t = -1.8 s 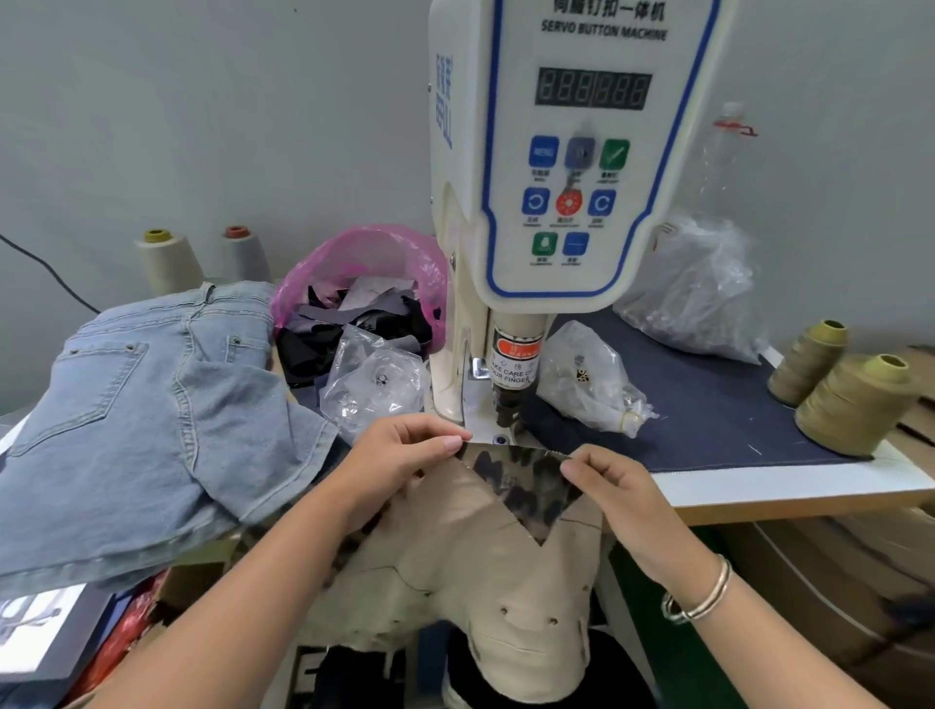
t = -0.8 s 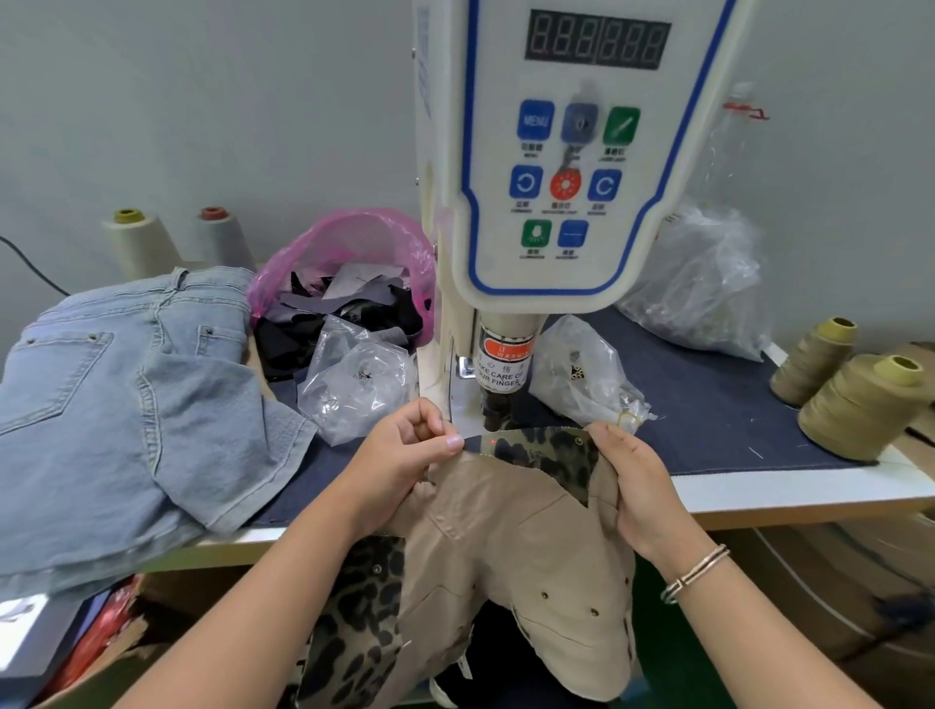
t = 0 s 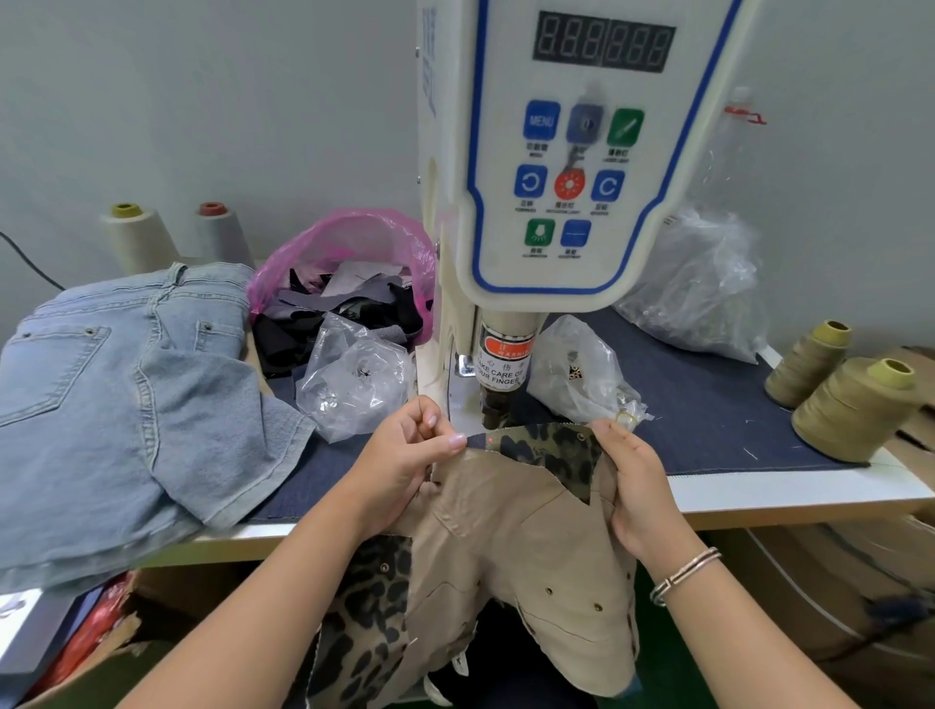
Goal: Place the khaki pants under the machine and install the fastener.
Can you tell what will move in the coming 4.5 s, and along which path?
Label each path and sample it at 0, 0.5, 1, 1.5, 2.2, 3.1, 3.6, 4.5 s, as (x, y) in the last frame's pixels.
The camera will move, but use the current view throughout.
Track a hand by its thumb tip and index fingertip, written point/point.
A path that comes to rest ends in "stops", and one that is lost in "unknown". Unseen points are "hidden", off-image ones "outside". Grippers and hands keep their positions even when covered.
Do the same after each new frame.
khaki shorts with leopard-print cuffs: (482, 538) (480, 539) (502, 579) (431, 594) (418, 583) (315, 470) (231, 557) (73, 354)
left hand: (464, 441)/(430, 426) (458, 446)/(426, 430) (465, 464)/(489, 457) (432, 406)/(437, 415) (378, 449)/(439, 387) (176, 228)/(198, 234) (233, 303)/(311, 290) (88, 239)/(68, 197)
right hand: (587, 421)/(567, 420) (585, 421)/(566, 425) (547, 428)/(542, 462) (636, 548)/(650, 509) (397, 421)/(341, 397) (536, 489)/(579, 520) (293, 304)/(235, 320) (162, 340)/(190, 304)

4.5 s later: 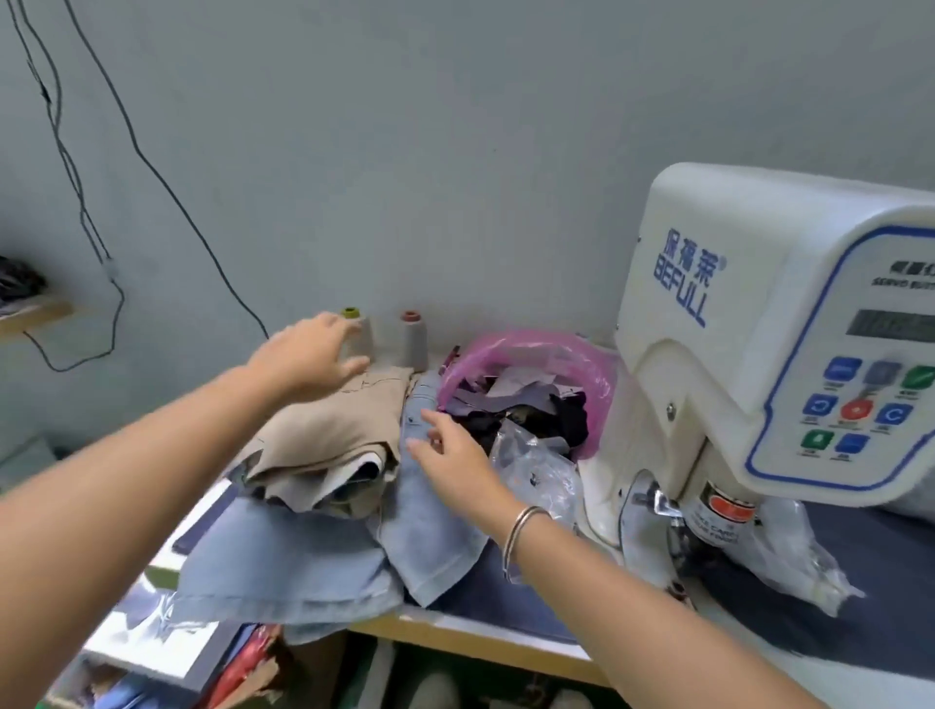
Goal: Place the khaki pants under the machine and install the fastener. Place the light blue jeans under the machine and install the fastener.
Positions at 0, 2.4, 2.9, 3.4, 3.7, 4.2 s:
light blue jeans: hidden hidden hidden hidden (405, 557) (397, 537)

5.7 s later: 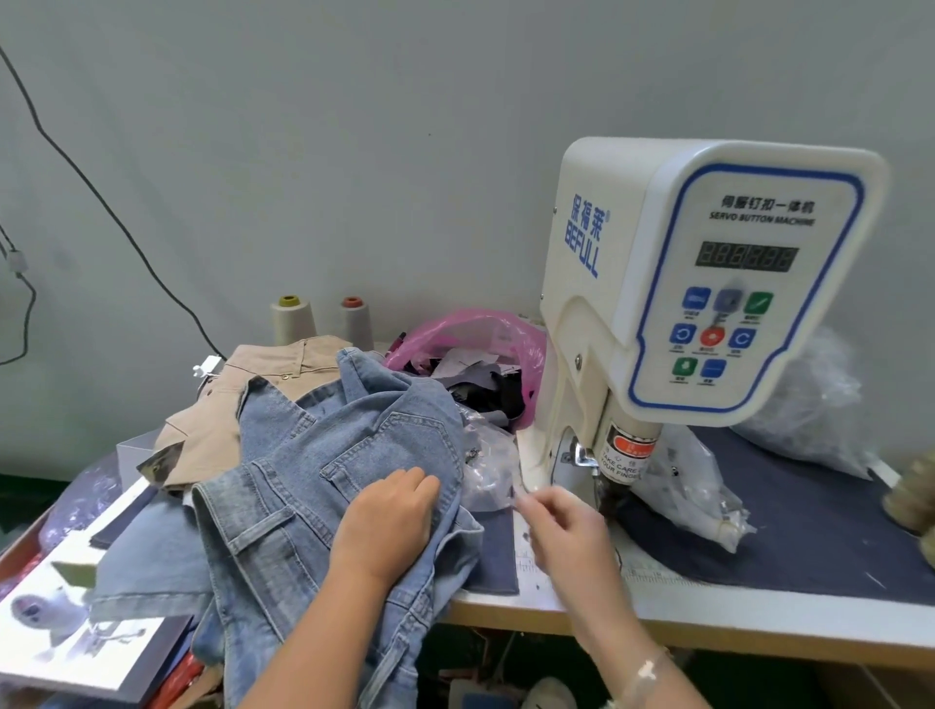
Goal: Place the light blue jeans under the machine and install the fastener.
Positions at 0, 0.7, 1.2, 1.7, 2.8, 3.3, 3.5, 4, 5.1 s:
small metal fastener back: hidden (609, 525) (591, 536) stops
left hand: (419, 501)/(418, 515) (418, 498)/(419, 517) (586, 543)/(590, 537) (592, 535)/(596, 538) (485, 507)/(494, 502) (479, 511)/(490, 510) (479, 510)/(489, 507) (477, 508)/(487, 508) (478, 479)/(485, 467)
right hand: (513, 495)/(515, 526) (608, 526)/(622, 551) (596, 536)/(594, 556) (599, 534)/(588, 549) (677, 476)/(679, 480) (649, 499)/(644, 488) (672, 472)/(665, 475) (634, 500)/(637, 506) (593, 550)/(569, 541)

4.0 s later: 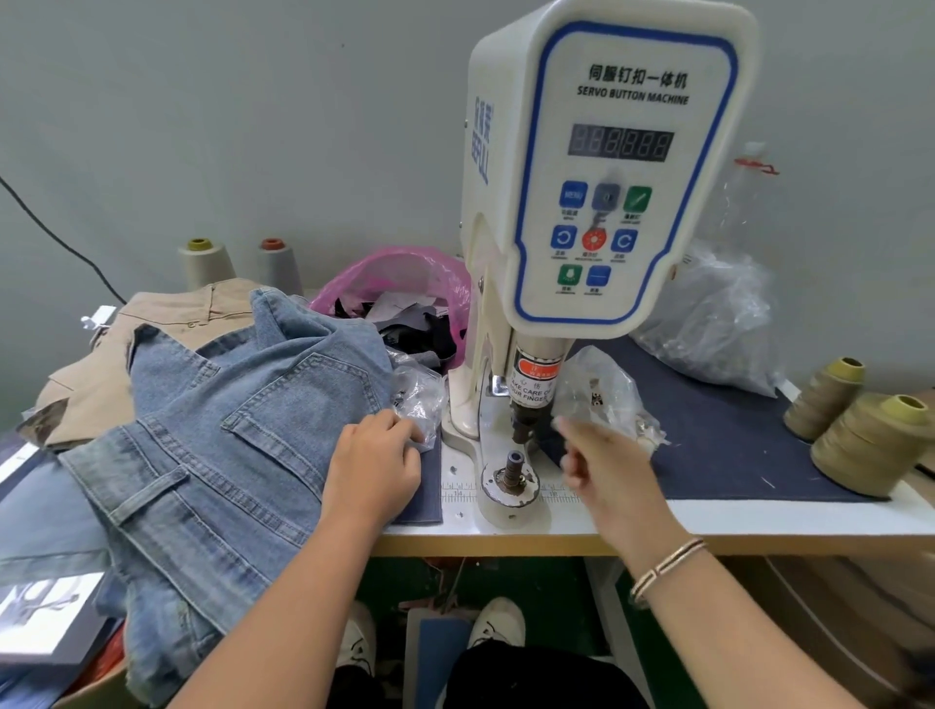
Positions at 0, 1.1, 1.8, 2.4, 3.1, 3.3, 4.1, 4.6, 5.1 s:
light blue jeans: (234, 456) (234, 456) (253, 465) (240, 625) (575, 603) (620, 603) (509, 554) (496, 559) (486, 566)
left hand: (403, 446)/(414, 445) (395, 416)/(405, 403) (191, 389)/(202, 403) (286, 446)/(309, 460) (512, 515)/(515, 433) (547, 601)/(567, 535) (459, 426)/(466, 444) (446, 428)/(433, 437) (420, 447)/(429, 422)
right hand: (552, 426)/(555, 431) (503, 473)/(483, 467) (451, 596)/(427, 609) (441, 489)/(404, 395) (585, 509)/(522, 497) (563, 453)/(549, 470) (526, 421)/(516, 439) (538, 463)/(520, 423) (537, 464)/(517, 419)

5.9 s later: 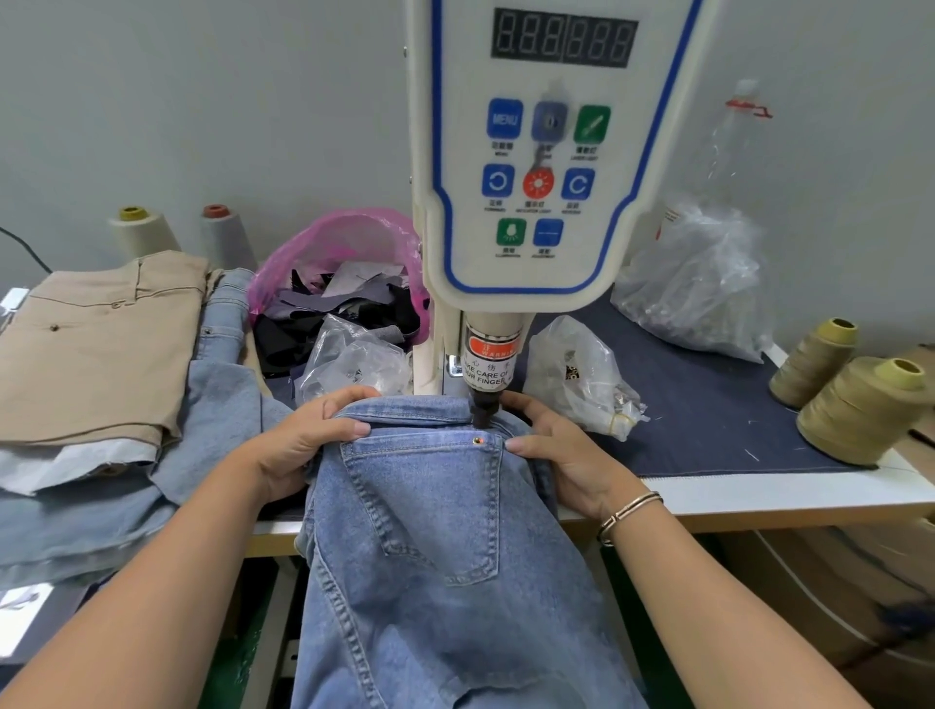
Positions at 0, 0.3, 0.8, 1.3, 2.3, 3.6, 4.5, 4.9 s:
light blue jeans: (446, 558) (456, 567) (468, 569) (468, 564) (424, 593) (407, 595) (394, 571) (389, 574)
small metal fastener cap: (478, 440) (497, 459) (521, 485) hidden hidden hidden hidden hidden
left hand: (373, 435)/(387, 405) (389, 430)/(406, 418) (428, 449)/(444, 452) (432, 434)/(450, 449) (378, 446)/(405, 460) (381, 445)/(405, 454) (370, 452)/(355, 472) (370, 454)/(352, 475)
right hand: (502, 445)/(485, 397) (508, 422)/(481, 413) (598, 352)/(588, 371) (566, 378)/(568, 372) (491, 418)/(487, 439) (405, 438)/(368, 448) (365, 367)/(352, 367) (369, 369)/(355, 370)

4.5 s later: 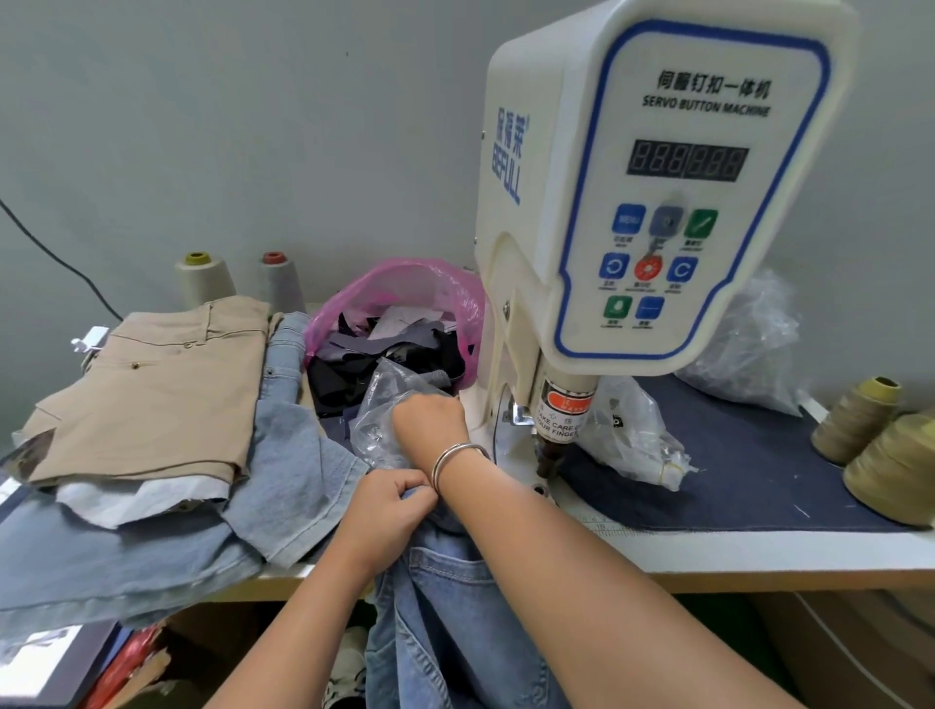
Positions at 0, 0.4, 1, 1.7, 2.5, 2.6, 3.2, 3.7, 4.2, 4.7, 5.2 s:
light blue jeans: (453, 621) (449, 624) (454, 624) (466, 640) (471, 652) (473, 655) (473, 652) (498, 665) (557, 651) (532, 595) (543, 597)
small metal fastener back: hidden hidden (410, 422) (430, 462) (541, 486) (538, 484) (541, 493) (541, 493) (541, 493) hidden hidden
left hand: (429, 497)/(413, 517) (429, 499)/(412, 520) (429, 490)/(434, 510) (422, 450)/(457, 487) (419, 448)/(447, 500) (420, 448)/(448, 502) (430, 456)/(455, 504) (529, 470)/(530, 507) (503, 617)/(501, 584) (493, 461)/(488, 476) (506, 482)/(501, 458)
right hand: (416, 411)/(402, 410) (420, 413)/(405, 413) (418, 409)/(418, 420) (430, 460)/(429, 468) (541, 488)/(548, 493) (540, 485)/(545, 488) (558, 487)/(551, 482) (513, 621)/(495, 556) (565, 550)/(526, 527) (566, 473)/(541, 468) (575, 468)/(548, 461)

